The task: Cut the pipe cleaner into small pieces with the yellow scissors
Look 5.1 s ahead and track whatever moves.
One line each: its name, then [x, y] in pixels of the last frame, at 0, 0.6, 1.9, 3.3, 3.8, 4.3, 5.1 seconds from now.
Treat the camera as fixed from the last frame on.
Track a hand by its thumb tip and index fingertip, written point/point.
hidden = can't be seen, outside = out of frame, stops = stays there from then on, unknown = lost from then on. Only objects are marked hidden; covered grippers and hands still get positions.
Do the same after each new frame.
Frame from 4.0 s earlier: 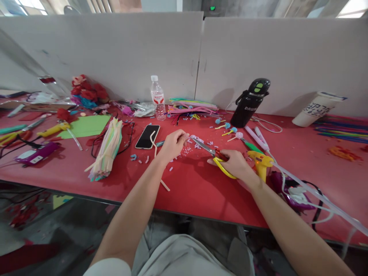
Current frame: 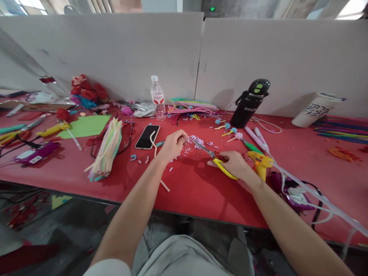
yellow-handled scissors: [216, 157] [216, 156] [216, 156] [217, 155] [216, 156] [216, 157] [220, 150]
left hand: [187, 137]/[187, 142] [187, 138]/[187, 142] [187, 137]/[187, 142] [188, 135]/[185, 144] [189, 135]/[185, 144] [189, 136]/[186, 144] [186, 142]/[180, 148]
right hand: [211, 164]/[225, 165] [211, 164]/[226, 165] [211, 163]/[226, 164] [211, 162]/[226, 163] [211, 163]/[226, 163] [210, 163]/[226, 164] [214, 155]/[231, 158]

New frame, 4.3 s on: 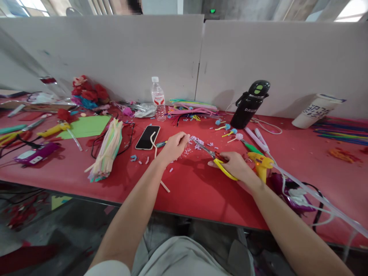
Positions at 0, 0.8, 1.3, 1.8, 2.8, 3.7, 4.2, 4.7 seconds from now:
yellow-handled scissors: [216, 158] [220, 151] [218, 152] [218, 152] [216, 156] stops
left hand: [190, 137]/[187, 145] [186, 142]/[180, 149] [198, 147]/[195, 147] [196, 142]/[195, 144] [189, 136]/[188, 143] [190, 138]/[189, 143] stops
right hand: [211, 164]/[226, 165] [214, 156]/[231, 159] [213, 157]/[229, 160] [213, 157]/[228, 160] [212, 162]/[226, 163] stops

